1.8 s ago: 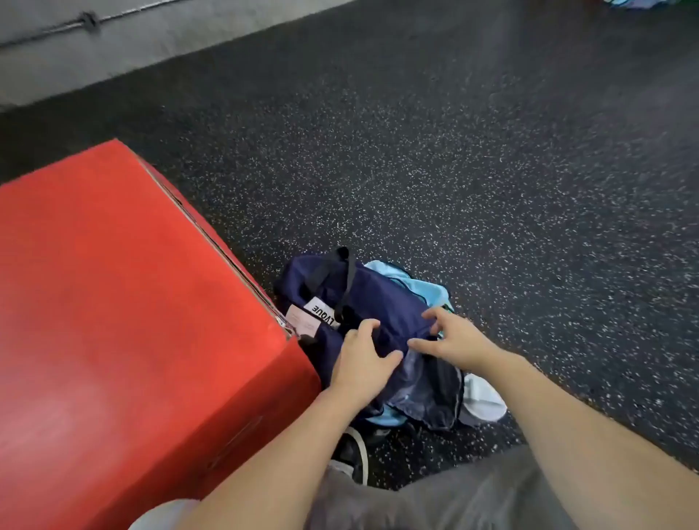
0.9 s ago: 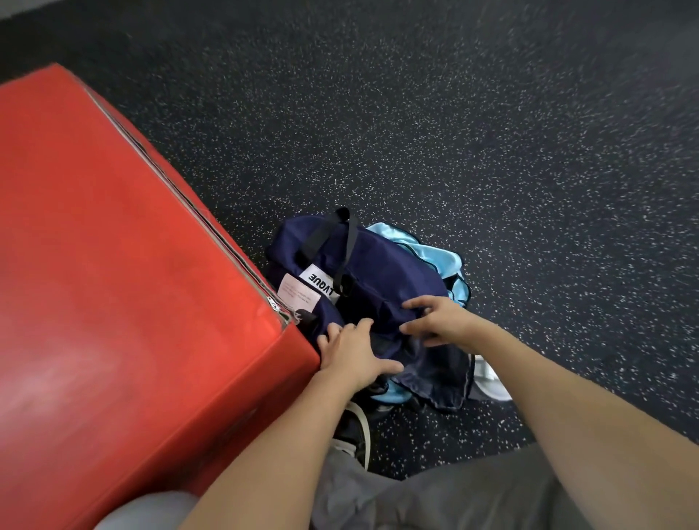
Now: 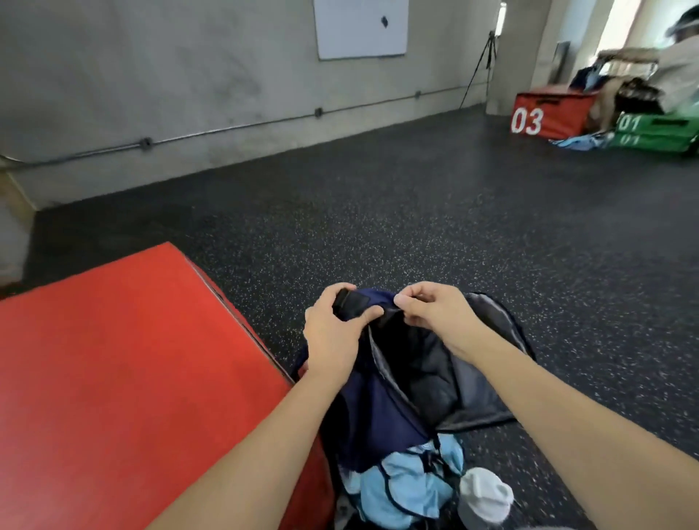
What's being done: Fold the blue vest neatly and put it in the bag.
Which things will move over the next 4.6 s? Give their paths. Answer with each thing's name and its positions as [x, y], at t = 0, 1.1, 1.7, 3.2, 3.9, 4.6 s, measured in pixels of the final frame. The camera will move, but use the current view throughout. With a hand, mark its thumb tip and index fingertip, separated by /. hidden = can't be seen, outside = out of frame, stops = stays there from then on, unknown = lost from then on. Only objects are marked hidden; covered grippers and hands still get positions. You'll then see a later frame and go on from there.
navy duffel bag: [393, 377] outside outside outside outside outside
left hand: [382, 311]/[357, 290] outside outside outside outside outside
right hand: [396, 303]/[399, 303] outside outside outside outside outside

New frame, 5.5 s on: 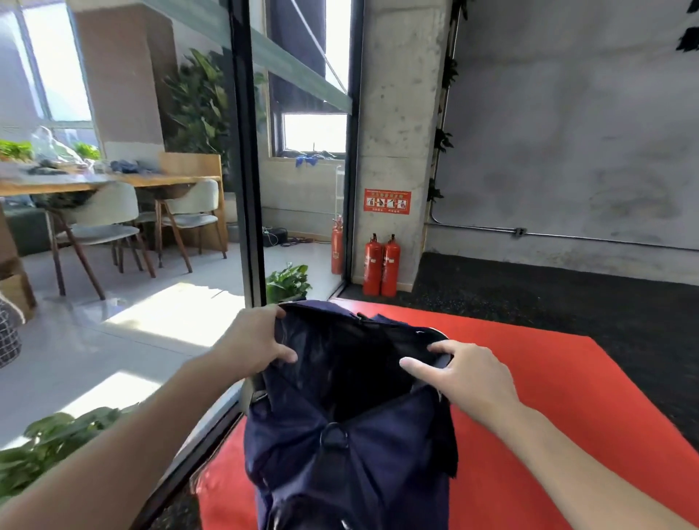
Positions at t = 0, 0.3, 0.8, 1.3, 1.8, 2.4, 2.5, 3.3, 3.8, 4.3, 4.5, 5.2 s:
navy duffel bag: [352, 415] [324, 422] [314, 388] [312, 416] [312, 408] [311, 418] [315, 417] [307, 412] stops
left hand: [299, 358]/[282, 312] [253, 354]/[258, 334] [261, 313]/[270, 301] [260, 354]/[273, 329] [243, 341]/[266, 320] [276, 372]/[284, 331] [300, 376]/[309, 332] outside outside outside outside outside
right hand: [402, 359]/[425, 346] [364, 374]/[394, 362] [356, 347]/[386, 347] [352, 384]/[378, 384] [371, 357]/[385, 380] [375, 400]/[383, 394] [395, 411]/[400, 403] outside outside outside outside outside

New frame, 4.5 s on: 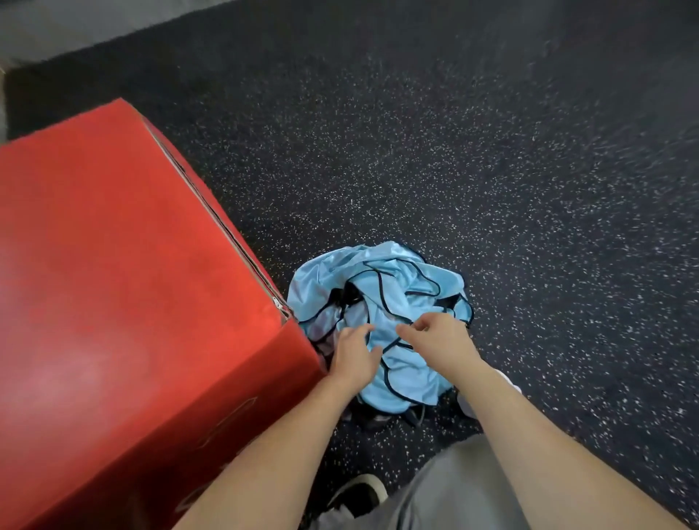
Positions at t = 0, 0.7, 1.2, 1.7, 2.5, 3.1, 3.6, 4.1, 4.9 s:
light blue vest with black trim: [382, 301] [382, 307] [378, 302] [230, 244] hidden outside outside outside outside
left hand: [380, 348]/[373, 326] [378, 331]/[377, 320] [342, 279]/[355, 264] unknown
right hand: [400, 327]/[419, 341] [409, 338]/[428, 342] [368, 314]/[406, 258] outside unknown

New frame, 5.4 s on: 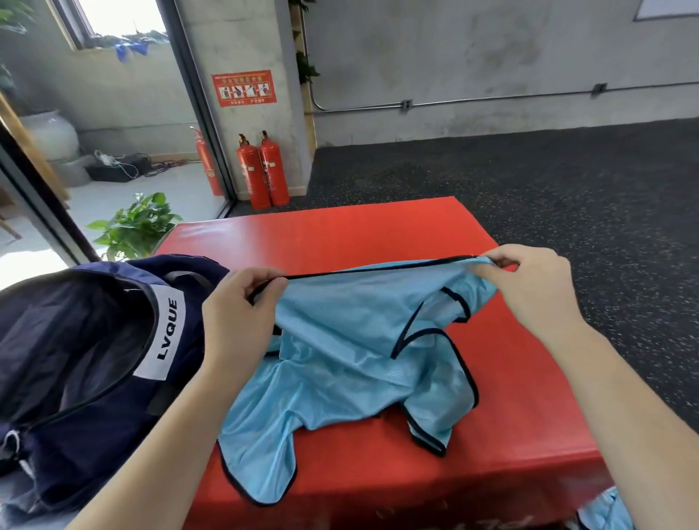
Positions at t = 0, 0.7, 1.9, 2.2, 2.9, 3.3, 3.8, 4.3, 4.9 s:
light blue vest with black trim: [355, 350] [351, 378] [397, 334] [390, 328] [379, 327] [381, 310] [391, 323] [399, 313] [398, 309]
left hand: [283, 282]/[285, 275] [317, 367]/[311, 342] [352, 403]/[341, 365] [345, 424]/[350, 393] [285, 298]/[291, 285] [270, 266]/[268, 258] [309, 359]/[311, 347] [352, 391]/[347, 394] [347, 352]/[338, 356]
right hand: [471, 265]/[474, 266] [382, 368]/[391, 339] [376, 377]/[389, 334] [378, 385]/[383, 353] [463, 310]/[461, 305] [525, 266]/[521, 257] [468, 332]/[470, 321] [367, 417]/[368, 387] [357, 377]/[359, 357]

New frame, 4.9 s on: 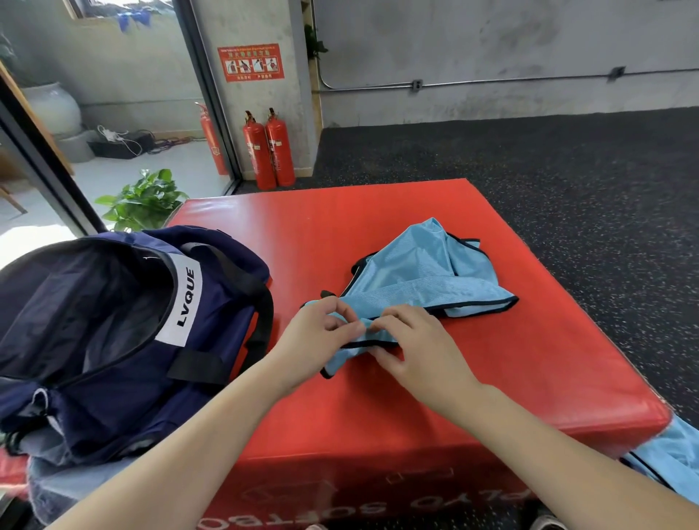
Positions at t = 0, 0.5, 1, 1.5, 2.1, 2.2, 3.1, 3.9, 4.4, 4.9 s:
light blue vest with black trim: [415, 284] [417, 286] [412, 300] [416, 317] [408, 319] [418, 320] [427, 340] [430, 337] [421, 341] [420, 345]
left hand: [364, 324]/[355, 328] [367, 342]/[365, 344] [290, 293]/[303, 287] [279, 329]/[299, 319] [275, 357]/[301, 344] [285, 353]/[306, 345] [360, 355]/[375, 346] [412, 328]/[420, 320] [318, 347]/[337, 337] [300, 428]/[322, 430]
right hand: [372, 349]/[375, 330] [376, 331]/[375, 332] [465, 319]/[459, 314] [476, 353]/[471, 337] [498, 329]/[490, 317] [519, 336]/[515, 324] [473, 338]/[459, 325] [450, 324]/[444, 318] [515, 363]/[499, 374] [508, 429]/[499, 416]

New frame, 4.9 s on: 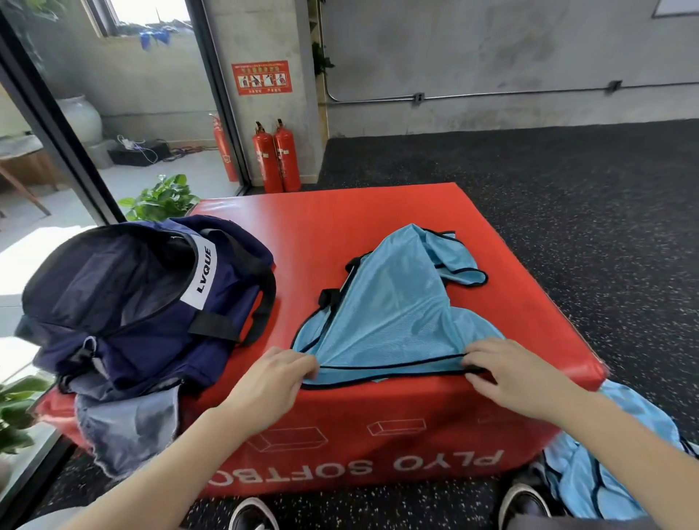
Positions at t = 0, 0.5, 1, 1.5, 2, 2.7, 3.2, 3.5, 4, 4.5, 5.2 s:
light blue vest with black trim: [395, 311] [394, 312] [394, 311] [427, 281] [442, 104] [401, 235] [386, 234] [374, 174] [361, 63] [395, 311] [404, 351]
left hand: [294, 375]/[312, 376] [327, 388]/[323, 372] [295, 365]/[303, 356] [274, 188]/[281, 181] unknown
right hand: [467, 380]/[461, 372] [472, 365]/[475, 363] [482, 361]/[464, 344] [573, 242]/[566, 240] unknown

